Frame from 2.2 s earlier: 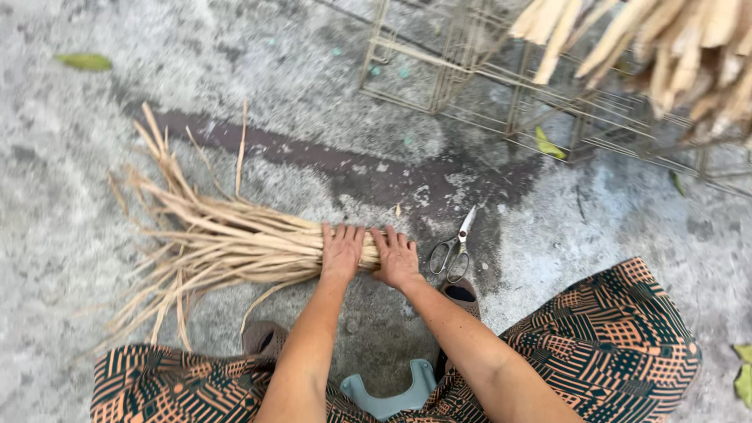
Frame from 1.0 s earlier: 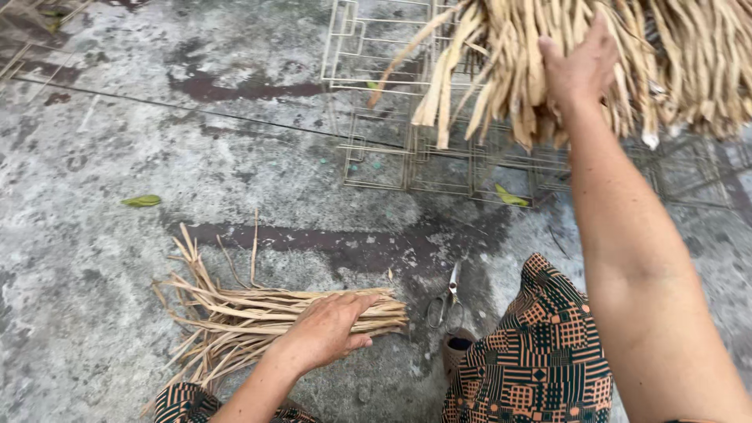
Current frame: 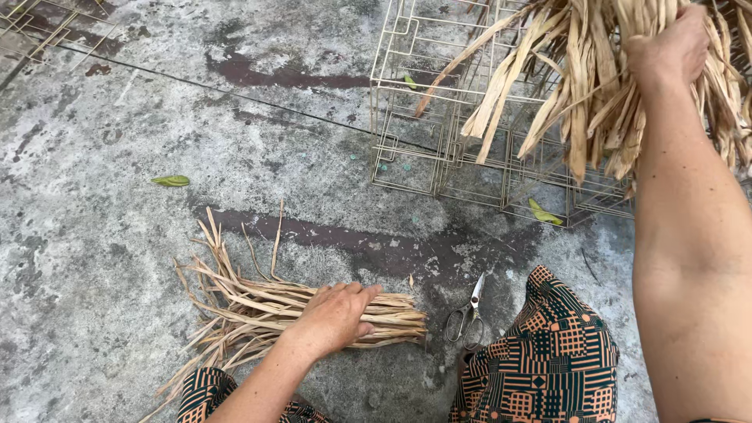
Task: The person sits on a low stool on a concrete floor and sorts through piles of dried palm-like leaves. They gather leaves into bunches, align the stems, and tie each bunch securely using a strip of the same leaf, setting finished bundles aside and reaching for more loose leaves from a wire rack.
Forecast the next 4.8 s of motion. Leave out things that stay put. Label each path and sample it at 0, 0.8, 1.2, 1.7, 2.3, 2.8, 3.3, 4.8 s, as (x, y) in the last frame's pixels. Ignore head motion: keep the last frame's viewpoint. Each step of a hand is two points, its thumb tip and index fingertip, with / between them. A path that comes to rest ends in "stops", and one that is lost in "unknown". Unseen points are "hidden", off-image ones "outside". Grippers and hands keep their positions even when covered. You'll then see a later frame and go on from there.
bunch of long dried leaves: (629, 53) (604, 62) (584, 72) (632, 63) (276, 159) (345, 162) (403, 212) (361, 231)
left hand: (372, 331)/(378, 288) (362, 314)/(361, 271) (358, 318)/(358, 276) (354, 305)/(355, 265) (344, 247)/(348, 183) (361, 209)/(324, 178) (333, 233)/(321, 210) (305, 170)/(321, 161)
right hand: (634, 50)/(682, 12) (580, 57)/(649, 16) (552, 90)/(621, 18) (632, 45)/outside (395, 245)/(384, 168) (404, 225)/(406, 178) (423, 265)/(445, 232) (373, 270)/(378, 274)

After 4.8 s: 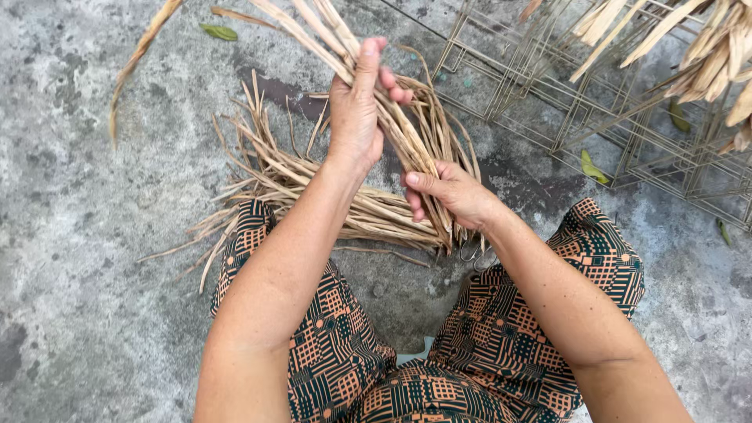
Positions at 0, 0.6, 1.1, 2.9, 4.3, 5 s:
handful of dried leaves: (370, 88) (330, 71) (352, 67) (343, 196) hidden hidden
left hand: (374, 45)/(391, 42) (373, 58)/(374, 50) (395, 72)/(398, 67) (327, 149)/(314, 109) (375, 257)/(401, 238) (408, 239)/(406, 196)
right hand: (408, 177)/(410, 183) (474, 129)/(425, 130) (456, 121)/(411, 127) (408, 241)/(426, 213) (439, 231)/(461, 225) (474, 187)/(489, 186)

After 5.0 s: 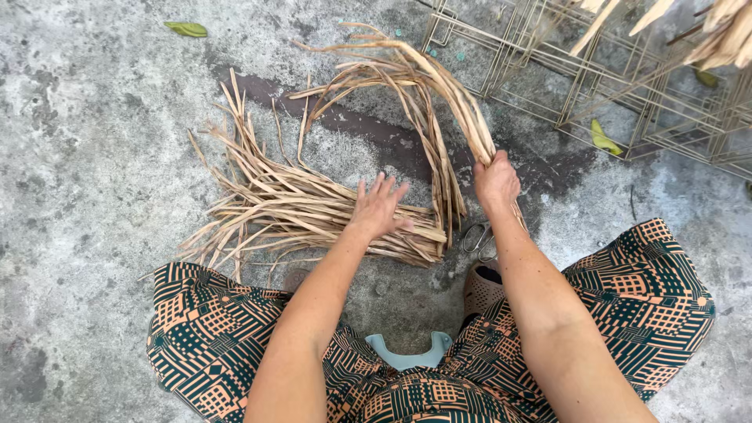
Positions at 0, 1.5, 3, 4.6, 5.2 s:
handful of dried leaves: (447, 85) (286, 64) (356, 69) (339, 183) hidden
left hand: (412, 226)/(407, 181) (361, 81)/(337, 49) (395, 105)/(391, 94) (343, 163)/(319, 119) (395, 260)/(418, 214)
right hand: (478, 164)/(494, 163) (466, 107)/(430, 96) (368, 187)/(376, 193) (409, 225)/(411, 198) (410, 257)/(419, 224)

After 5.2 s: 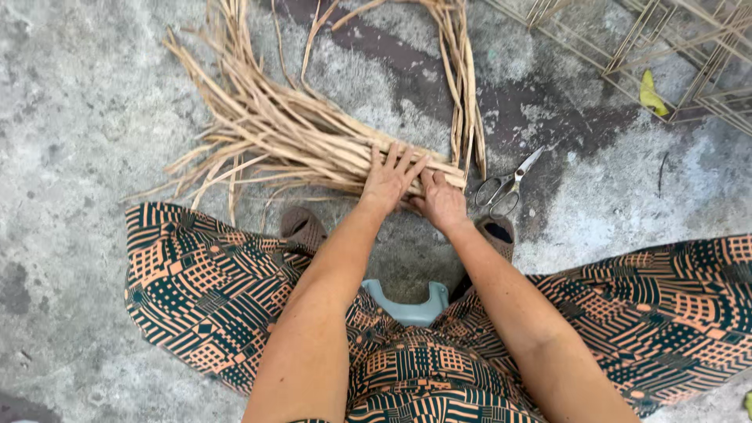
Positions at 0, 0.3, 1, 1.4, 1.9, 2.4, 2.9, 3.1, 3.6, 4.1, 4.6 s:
bunch of long dried leaves: (456, 53) (456, 53) (438, 59) outside outside outside outside outside outside outside outside
left hand: (394, 204)/(424, 159) (399, 195)/(423, 169) (390, 206)/(424, 179) (384, 198)/(420, 173) (395, 220)/(422, 161) outside (414, 11)/outside (412, 9)/(414, 0) (434, 21)/(428, 19) outside outside
right hand: (410, 204)/(424, 170) (439, 159)/(451, 146) (454, 159)/(470, 151) (459, 101)/(471, 86) (441, 100)/(442, 95) (410, 92)/(425, 61) (454, 99)/(433, 98) (471, 81)/(475, 65) (442, 92)/(452, 88) (454, 124)/(460, 125) (423, 139)/(425, 120)

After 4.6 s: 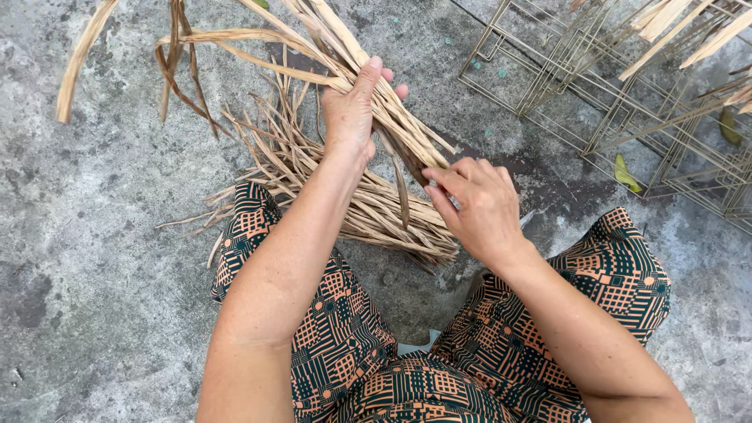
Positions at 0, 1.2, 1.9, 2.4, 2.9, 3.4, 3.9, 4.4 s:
bunch of long dried leaves: (353, 71) (326, 61) (361, 69) (393, 81) (361, 72) (324, 64) (345, 64) (301, 57)
single dried leaf strip: hidden (421, 98) (439, 115) (458, 117) (518, 42) (581, 28) hidden hidden
left hand: (375, 61)/(375, 65) (344, 45)/(340, 34) (393, 75)/(390, 58) (415, 130)/(425, 90) (384, 97)/(388, 86) (337, 58)/(345, 57) (360, 53)/(375, 58) (302, 33)/(298, 20)
right hand: (429, 189)/(431, 173) (521, 124)/(486, 110) (471, 131)/(474, 126) (513, 110)/(513, 109) (641, 79)/(643, 83) (599, 93)/(602, 95) (442, 162)/(443, 161) (407, 223)/(400, 223)

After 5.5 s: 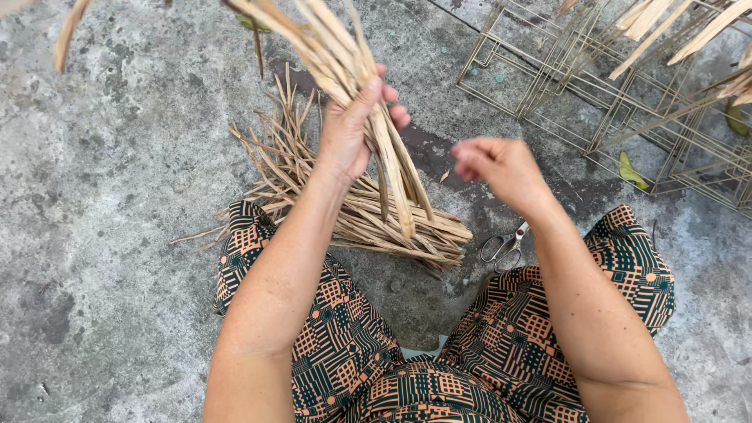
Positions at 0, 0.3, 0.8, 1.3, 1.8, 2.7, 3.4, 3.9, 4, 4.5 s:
large bundle of dried leaves: (349, 214) (349, 214) (349, 214) (349, 214) (349, 214) (343, 171) (359, 161) (359, 161) (368, 140) (288, 66)
bunch of long dried leaves: (353, 82) (426, 115) (341, 126) (342, 165) (351, 184) hidden hidden hidden hidden hidden
thin dried leaf strip: hidden (473, 84) (531, 157) (536, 192) (536, 192) (536, 192) (536, 192) (539, 191) (534, 186) (401, 111)
left hand: (377, 83)/(384, 70) (447, 143)/(454, 140) (339, 95)/(351, 100) (409, 183)/(415, 191) (405, 284)/(432, 219) (410, 239)/(423, 215) (403, 247)/(414, 225) (410, 231)/(408, 220) (419, 221)/(409, 201) (343, 49)/outside
right hand: (457, 157)/(449, 156) (456, 131)/(451, 124) (525, 166)/(541, 155) (432, 236)/(433, 204) (434, 257)/(437, 232) (407, 303)/(414, 287) (506, 270)/(499, 269) (522, 221)/(531, 214) (519, 214)/(524, 206) (398, 130)/(397, 106)

